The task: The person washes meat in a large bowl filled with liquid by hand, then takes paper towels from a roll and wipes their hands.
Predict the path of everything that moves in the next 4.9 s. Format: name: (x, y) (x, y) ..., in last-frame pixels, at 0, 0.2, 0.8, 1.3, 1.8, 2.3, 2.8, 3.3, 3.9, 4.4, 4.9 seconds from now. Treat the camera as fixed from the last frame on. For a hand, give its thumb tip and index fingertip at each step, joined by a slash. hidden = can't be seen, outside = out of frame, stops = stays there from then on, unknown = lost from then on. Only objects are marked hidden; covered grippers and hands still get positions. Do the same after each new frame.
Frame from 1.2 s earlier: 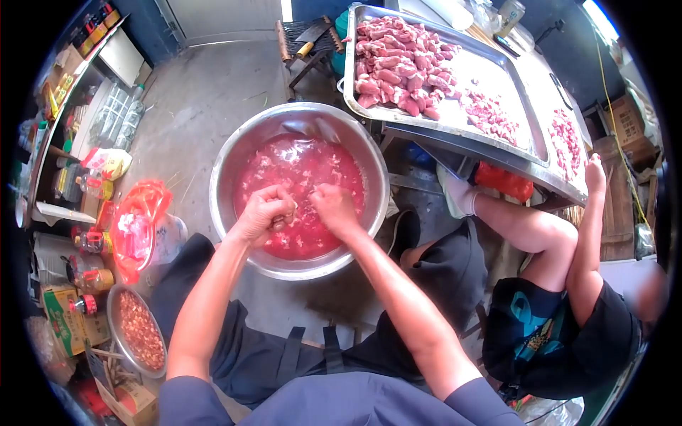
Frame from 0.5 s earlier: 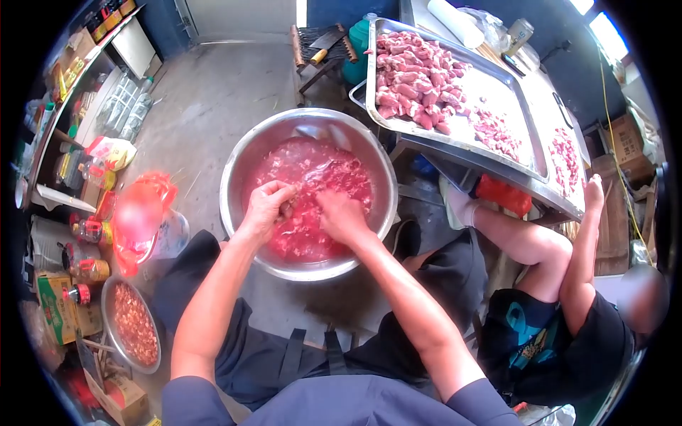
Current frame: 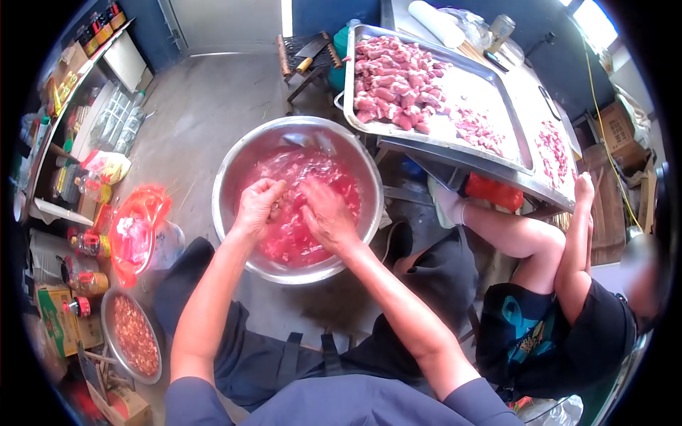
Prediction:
white paper towel roll: (437, 23) (437, 23) (437, 23) (437, 23) (437, 23) (437, 23) (432, 19) outside (267, 129) (323, 190) (334, 211)
white paper towel sheet: hidden hidden hidden hidden hidden hidden hidden hidden (182, 122) (232, 189) (223, 210)
handful of raw meat pieces: (276, 209) (273, 193) hidden hidden hidden hidden hidden hidden hidden hidden hidden
left hand: (283, 181)/(279, 190) (282, 161)/(279, 169) (448, 42)/(428, 56) (266, 69)/(279, 68) (259, 149)/(267, 146) (286, 170)/(291, 164) (265, 146)/(269, 141) (264, 122)/(268, 114) (196, 119)/(227, 116) (209, 138)/(228, 122) (208, 160)/(241, 186)
right hand: (309, 205)/(305, 184) (323, 188)/(316, 181) (316, 197)/(311, 190) (316, 195)/(314, 187) (320, 230)/(321, 215) (450, 27)/(449, 24) (437, 34)/(455, 27) outside (332, 183)/(300, 162) (350, 193)/(322, 172) (365, 210)/(334, 183)

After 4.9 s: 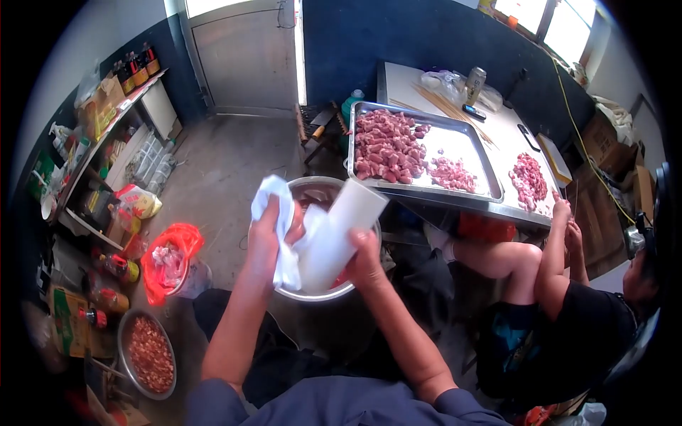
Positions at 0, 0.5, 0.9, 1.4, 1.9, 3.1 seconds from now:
white paper towel roll: (341, 234) (447, 152) (441, 99) (437, 85) hidden (439, 103)
white paper towel sheet: (279, 222) (249, 246) (274, 220) (275, 198) (275, 181) (306, 222)
left hand: (273, 194)/(290, 209) (240, 219)/(247, 218) (264, 200)/(267, 198) (259, 187)/(264, 185) (256, 182)/(261, 176) (305, 223)/(317, 220)
right hand: (359, 228)/(341, 217) (469, 132)/(448, 130) (451, 81)/(439, 88) (421, 71)/(440, 75) (377, 76)/(377, 72) (313, 255)/(313, 231)

